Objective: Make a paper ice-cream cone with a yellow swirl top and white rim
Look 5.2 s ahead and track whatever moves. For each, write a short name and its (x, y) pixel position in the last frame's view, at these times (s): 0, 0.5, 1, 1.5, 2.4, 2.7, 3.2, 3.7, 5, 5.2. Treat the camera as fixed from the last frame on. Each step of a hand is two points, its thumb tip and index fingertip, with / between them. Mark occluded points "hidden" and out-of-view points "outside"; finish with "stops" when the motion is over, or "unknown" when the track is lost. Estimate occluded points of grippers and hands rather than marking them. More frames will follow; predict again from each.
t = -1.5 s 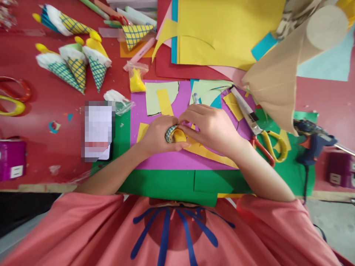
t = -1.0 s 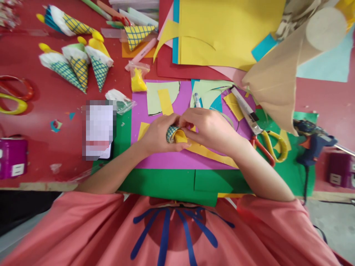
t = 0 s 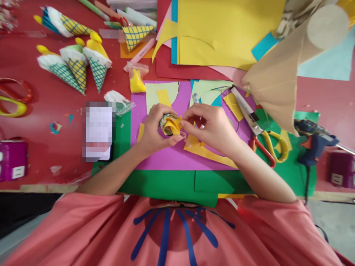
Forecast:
pale green crosshatched paper cone with yellow swirl: (169, 125) (171, 126) (174, 129) (173, 130) (165, 119) (165, 122) (168, 121) (168, 125) (173, 129) (173, 131)
left hand: (183, 139)/(175, 118) (187, 140)/(176, 120) (191, 142)/(179, 122) (190, 142)/(179, 124) (171, 130)/(172, 111) (179, 136)/(173, 110) (183, 132)/(175, 114) (186, 136)/(178, 116) (191, 146)/(181, 121) (190, 143)/(180, 124)
right hand: (183, 123)/(183, 126) (183, 120)/(181, 125) (185, 118)/(184, 124) (185, 118)/(185, 124) (184, 110)/(194, 125) (175, 125)/(176, 127) (175, 122)/(172, 120) (178, 123)/(172, 123) (184, 122)/(183, 126) (183, 120)/(183, 124)

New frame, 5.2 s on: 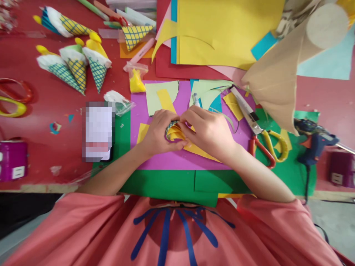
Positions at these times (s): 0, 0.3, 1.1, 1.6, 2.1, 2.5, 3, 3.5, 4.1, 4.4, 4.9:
pale green crosshatched paper cone with yellow swirl: (173, 131) (172, 131) (165, 125) (173, 127) (178, 127) (179, 127) (178, 128) (178, 133) (179, 131) (178, 130) (181, 133)
small folded yellow paper piece: hidden hidden (208, 139) (208, 139) (205, 135) (201, 119) (203, 126) (205, 120) (203, 127) (200, 125) (199, 121)
left hand: (190, 142)/(179, 123) (185, 146)/(178, 118) (158, 89)/(179, 118) (166, 98)/(185, 123) (180, 117)/(187, 117) (184, 123)/(183, 114) (177, 125)/(185, 109) (181, 128)/(189, 114) (183, 139)/(190, 117) (186, 140)/(186, 115) (189, 142)/(188, 123)
right hand: (183, 120)/(183, 124) (181, 120)/(178, 124) (219, 89)/(226, 104) (217, 138)/(201, 134) (210, 135)/(210, 136) (203, 119)/(201, 100) (207, 126)/(205, 122) (205, 123)/(207, 108) (202, 131)/(206, 120) (200, 131)/(203, 126) (202, 132)/(203, 130)

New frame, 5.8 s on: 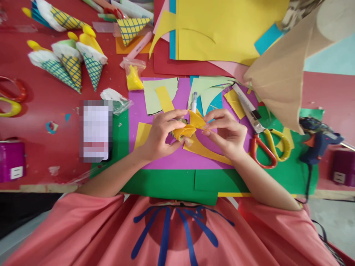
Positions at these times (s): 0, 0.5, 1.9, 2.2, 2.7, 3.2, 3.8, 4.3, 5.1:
pale green crosshatched paper cone with yellow swirl: (180, 132) (178, 128) (184, 131) (184, 133) (180, 131) (183, 134) (185, 134) (186, 137) (184, 132)
small folded yellow paper piece: (196, 120) (194, 120) (197, 130) (196, 132) (220, 128) (216, 126) (213, 123) stops
left hand: (189, 139)/(186, 126) (185, 133)/(185, 124) (189, 135)/(193, 121) (188, 133)/(195, 122) (194, 144)/(188, 113) (193, 141)/(189, 109) (188, 135)/(191, 109) (187, 135)/(194, 113) (181, 131)/(188, 107)
right hand: (202, 132)/(203, 129) (200, 130)/(202, 126) (201, 129)/(200, 123) (199, 127)/(201, 123) (217, 115)/(215, 116) (188, 136)/(188, 139) (187, 134)/(188, 141) (184, 134)/(186, 139) (183, 139)/(182, 138)

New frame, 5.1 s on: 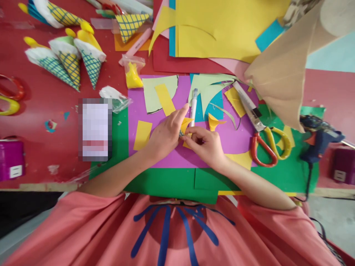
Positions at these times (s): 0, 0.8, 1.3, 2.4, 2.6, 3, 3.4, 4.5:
pale green crosshatched paper cone with yellow swirl: (184, 130) (182, 125) (181, 119) (183, 125) (183, 127) (184, 131) stops
small folded yellow paper piece: (213, 122) (213, 122) (213, 122) (201, 124) (198, 126) (196, 126) (196, 126) (194, 125)
left hand: (181, 129)/(188, 105) (191, 134)/(186, 115) (187, 129)/(186, 117) (193, 134)/(189, 122) (194, 137)/(190, 122) (196, 143)/(190, 123) (195, 139)/(186, 120) (197, 139)/(187, 121)
right hand: (183, 137)/(183, 137) (185, 132)/(190, 132) (240, 103)/(237, 108) (208, 126)/(204, 128) (205, 128)/(200, 128) (203, 132)/(199, 132) (199, 131)/(198, 128) (198, 128)/(192, 127)

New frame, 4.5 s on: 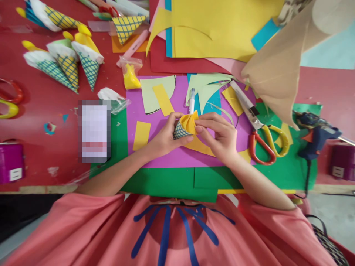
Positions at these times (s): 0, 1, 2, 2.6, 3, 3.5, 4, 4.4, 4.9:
left hand: (195, 138)/(185, 120) (195, 141)/(186, 121) (194, 141)/(185, 119) (193, 140)/(187, 122) (191, 138)/(188, 124) (193, 140)/(190, 124) (192, 139)/(189, 127) (194, 136)/(192, 127) (190, 133)/(192, 130)
right hand: (196, 128)/(190, 126) (198, 131)/(198, 135) (192, 134)/(193, 138) (193, 135)/(194, 136) (200, 128)/(202, 130) (199, 128)/(199, 131) (202, 131)/(195, 133) (194, 130)/(194, 134) (195, 133)/(193, 136)

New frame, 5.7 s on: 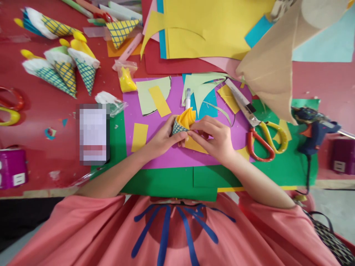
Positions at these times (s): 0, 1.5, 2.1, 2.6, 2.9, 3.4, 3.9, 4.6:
left hand: (189, 132)/(185, 125) (190, 134)/(191, 123) (190, 133)/(189, 122) (186, 131)/(186, 127) (188, 132)/(187, 129) (186, 130)/(186, 129) (192, 139)/(186, 129) (189, 134)/(183, 131)
right hand: (188, 131)/(189, 132) (192, 130)/(192, 133) (195, 129)/(196, 133) (195, 128)/(192, 130) (192, 129)/(191, 133) (190, 129)/(191, 135) (188, 132)/(190, 138) (189, 136)/(190, 133)

